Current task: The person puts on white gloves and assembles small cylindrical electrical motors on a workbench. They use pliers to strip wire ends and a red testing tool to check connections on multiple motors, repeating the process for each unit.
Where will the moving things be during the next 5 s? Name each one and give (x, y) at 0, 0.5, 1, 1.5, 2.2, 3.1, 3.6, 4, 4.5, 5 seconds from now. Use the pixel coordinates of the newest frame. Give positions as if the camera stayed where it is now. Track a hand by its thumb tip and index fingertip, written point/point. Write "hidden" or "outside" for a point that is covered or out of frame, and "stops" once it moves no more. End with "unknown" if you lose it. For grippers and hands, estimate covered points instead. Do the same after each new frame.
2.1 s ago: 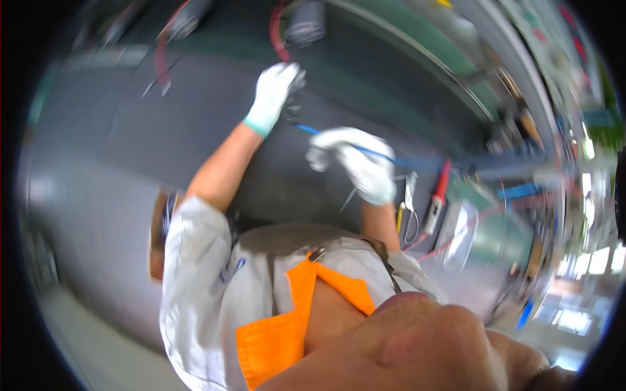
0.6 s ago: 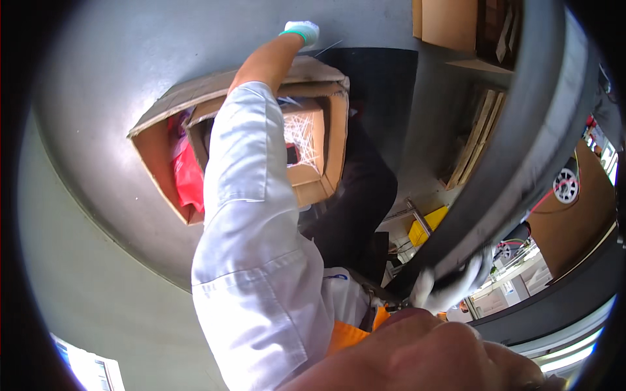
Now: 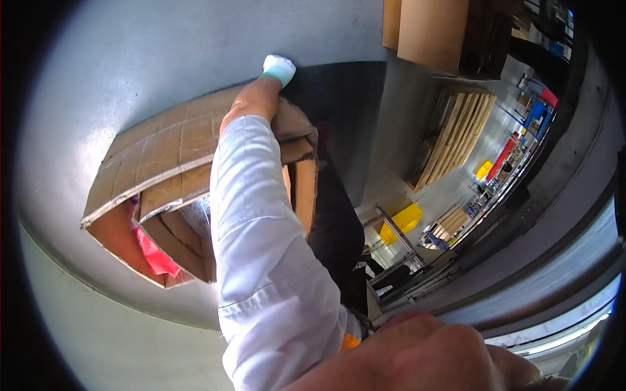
white zip tie offcut: (315, 63) (354, 57) (215, 216) hidden hidden hidden hidden hidden hidden hidden
left hand: (282, 71)/(283, 72) (329, 66)/(326, 57) (211, 216)/(200, 198) (396, 362)/(405, 355) (407, 335)/(412, 338) (420, 321)/(422, 316) (418, 321)/(421, 316) (403, 342)/(410, 346) (410, 344)/(413, 349) (399, 344)/(407, 349)
right hand: (408, 336)/(448, 331) (407, 326)/(454, 322) (414, 325)/(456, 321) (427, 341)/(428, 341) (414, 312)/(418, 306) (394, 352)/(405, 341) (399, 345)/(409, 335) (410, 347)/(418, 334) (406, 351)/(411, 339) (402, 343)/(407, 337)

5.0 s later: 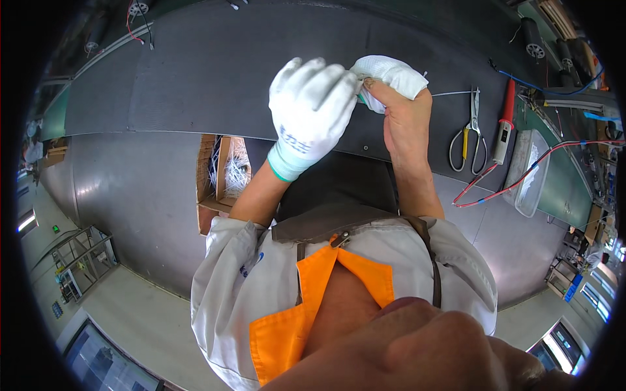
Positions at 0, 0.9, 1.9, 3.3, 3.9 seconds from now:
left hand: (343, 92)/(348, 76) (306, 78)/(319, 68) (322, 83)/(326, 71) (317, 77)/(341, 80) (352, 104)/(365, 96)
right hand: (371, 82)/(368, 65) (351, 88)/(357, 58) (354, 93)/(349, 63) (350, 92)/(345, 65) (350, 99)/(348, 67)

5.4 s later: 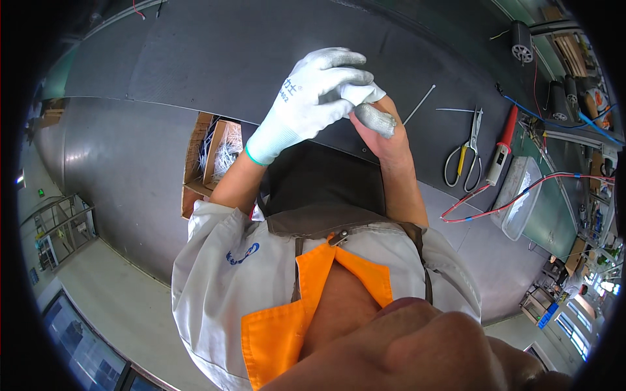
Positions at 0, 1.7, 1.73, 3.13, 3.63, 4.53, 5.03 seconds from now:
left hand: (351, 107)/(363, 75) (347, 112)/(349, 101) (353, 121)/(356, 110) (399, 88)/(395, 77) (421, 119)/(430, 117) (422, 32)/(434, 33) (411, 21)/(417, 10)
right hand: (369, 108)/(339, 79) (370, 93)/(359, 83) (368, 89)/(361, 75) (493, 60)/(491, 37) (497, 27)/(488, 13) (419, 15)/(422, 25) (389, 5)/(394, 20)

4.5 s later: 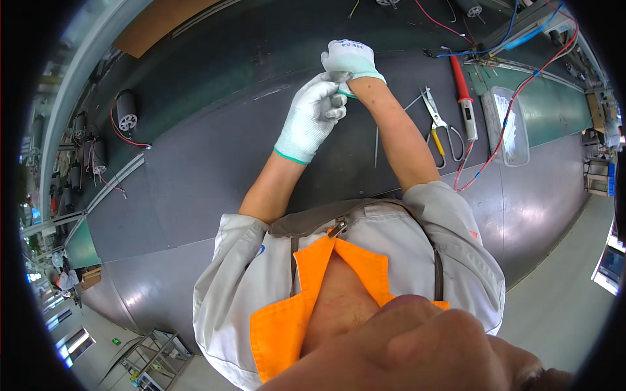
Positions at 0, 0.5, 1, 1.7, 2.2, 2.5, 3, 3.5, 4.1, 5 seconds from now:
grey cylindrical motor with wires: (387, 2) (387, 2) (387, 2) (387, 2) (387, 2) outside (290, 95) (288, 144) (282, 148) (321, 159)
left hand: (334, 82)/(343, 73) (321, 79)/(318, 67) (358, 115)/(369, 103) (356, 98)/(347, 99) (357, 115)/(366, 103) (317, 79)/(319, 65) (290, 82)/(277, 61) (273, 128)/(255, 111) (256, 115)/(259, 147) (311, 136)/(293, 151)
right hand: (325, 54)/(334, 57) (299, 66)/(312, 72) (315, 31)/(303, 36) (386, 26)/(371, 16) (382, 4)/outside (366, 1)/outside (315, 131)/(292, 111) (306, 90)/(295, 77) (333, 147)/(319, 142) (397, 128)/(391, 123)

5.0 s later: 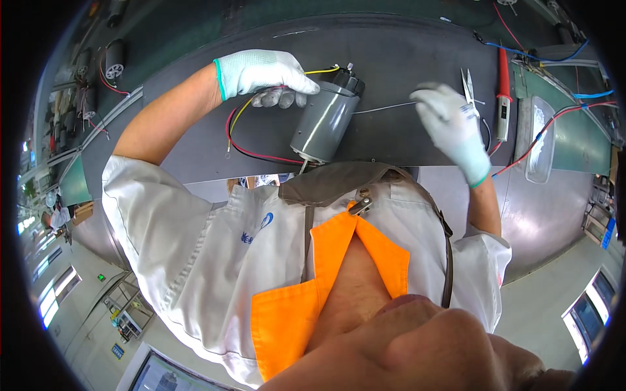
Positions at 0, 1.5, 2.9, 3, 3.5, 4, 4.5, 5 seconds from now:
grey cylindrical motor with wires: (327, 119) (335, 125) (353, 129) (354, 129) (344, 133) stops
yellow-handled scissors: (469, 100) (469, 100) (469, 100) (469, 100) (469, 100) (474, 111) (461, 137) (399, 109)
white zip tie: (385, 108) (350, 67) (376, 73) (377, 70) (372, 83) (379, 51) (364, 54) (370, 53)
left hand: (320, 89)/(296, 103) (338, 74)/(341, 75) (354, 90)/(357, 83) (358, 93)/(361, 89) (356, 105)/(350, 98) (366, 93)/(369, 76) (365, 35)/(379, 52) (361, 28)/(377, 42)
right hand: (424, 105)/(419, 97) (367, 70)/(364, 47) (392, 56)/(386, 56) (395, 51)/(386, 51) (382, 60)/(372, 67) (467, 126)/(481, 113) (447, 157)/(459, 131) (401, 131)/(416, 101)

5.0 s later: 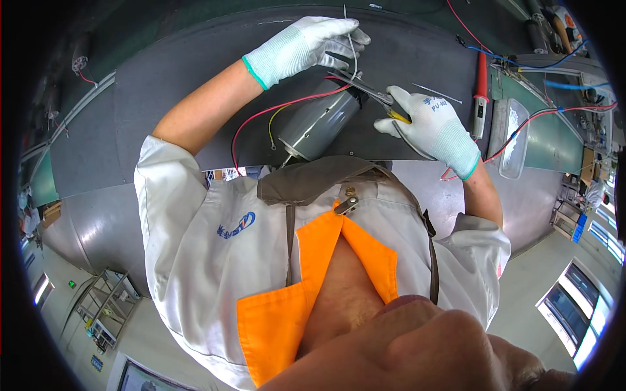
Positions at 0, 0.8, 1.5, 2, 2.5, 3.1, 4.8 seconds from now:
grey cylindrical motor with wires: (320, 120) (310, 83) outside stops
yellow-handled scissors: (387, 103) (433, 118) stops
blue test lead with black clip: (484, 52) (484, 52) (514, 58) (414, 97) (403, 83) (380, 72) (456, 54)
left hand: (348, 21)/(361, 36) (305, 82)/(293, 52) (305, 64)/(325, 62) (307, 35)/(326, 35) (319, 37)/(336, 38) (303, 33)/(323, 31) (213, 47)/(201, 38)
right hand: (379, 126)/(395, 97) (336, 66)/(332, 86) (489, 52)/(485, 45) (370, 80)/(354, 40) (366, 71)/(344, 32) (386, 77)/(392, 36) (437, 65)/(430, 61)

